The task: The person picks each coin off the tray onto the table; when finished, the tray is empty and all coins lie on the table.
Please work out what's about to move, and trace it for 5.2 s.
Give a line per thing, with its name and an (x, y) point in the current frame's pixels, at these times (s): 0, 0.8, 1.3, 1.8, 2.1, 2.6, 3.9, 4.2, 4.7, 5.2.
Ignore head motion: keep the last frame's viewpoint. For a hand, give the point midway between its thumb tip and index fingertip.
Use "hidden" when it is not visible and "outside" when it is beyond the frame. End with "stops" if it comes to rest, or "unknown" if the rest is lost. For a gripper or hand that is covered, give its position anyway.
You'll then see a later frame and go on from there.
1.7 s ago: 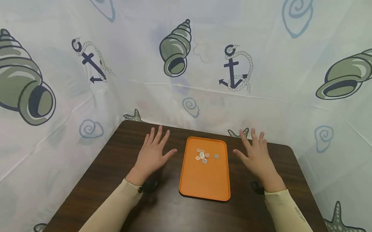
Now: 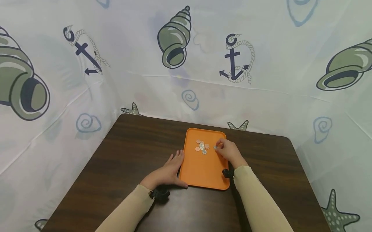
silver coin: (216, 148) (216, 147) (219, 151) (240, 155) stops
right hand: (211, 147) (210, 147) (214, 151) (234, 155) (236, 155) (236, 154) (236, 154) (221, 149) (203, 143) (203, 149)

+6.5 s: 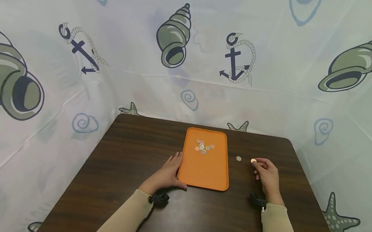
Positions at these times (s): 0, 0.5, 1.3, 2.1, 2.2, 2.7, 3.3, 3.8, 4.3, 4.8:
copper coin: (253, 160) (248, 161) (247, 163) (246, 160) stops
right hand: (248, 159) (243, 160) (243, 163) (240, 162) (241, 162) (242, 160) (219, 148) (208, 148) (206, 153) (207, 153)

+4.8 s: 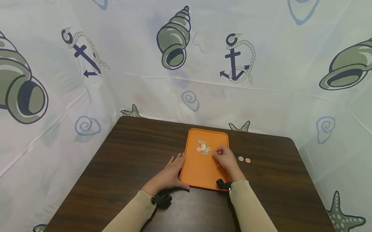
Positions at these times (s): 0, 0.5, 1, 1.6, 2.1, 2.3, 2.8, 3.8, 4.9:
copper coin: (214, 153) (224, 150) (265, 157) (257, 162) (255, 162) stops
right hand: (209, 154) (219, 152) (261, 157) (253, 161) (251, 162) (250, 162) (249, 162) (208, 145) (206, 150)

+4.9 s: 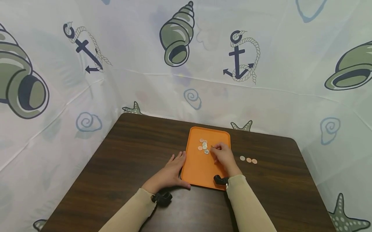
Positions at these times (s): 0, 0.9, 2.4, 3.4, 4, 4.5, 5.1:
silver coin: (212, 147) (272, 164) (264, 164) stops
right hand: (207, 149) (266, 161) (259, 164) (260, 162) (249, 154) (205, 147) (202, 153)

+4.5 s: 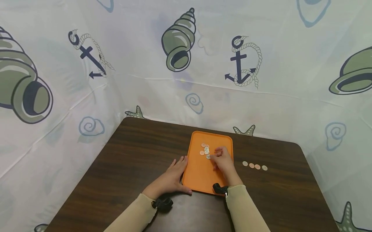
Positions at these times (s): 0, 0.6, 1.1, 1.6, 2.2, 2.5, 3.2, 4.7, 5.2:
silver coin: (209, 157) (209, 158) (214, 150) (261, 154) (275, 171) (273, 171) stops
right hand: (207, 152) (204, 158) (210, 150) (256, 155) (272, 170) (270, 171) (271, 172) (217, 147) (205, 149)

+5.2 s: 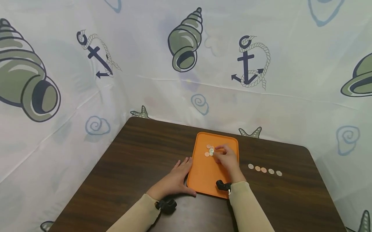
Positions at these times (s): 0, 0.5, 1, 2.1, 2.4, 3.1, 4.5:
silver coin: (212, 153) (213, 155) (226, 158) (251, 173) stops
copper coin: (207, 154) (207, 154) (207, 154) (207, 154) (207, 154) (207, 154) (221, 153)
right hand: (210, 150) (209, 155) (221, 157) (247, 171) (251, 168) (210, 157) (214, 154)

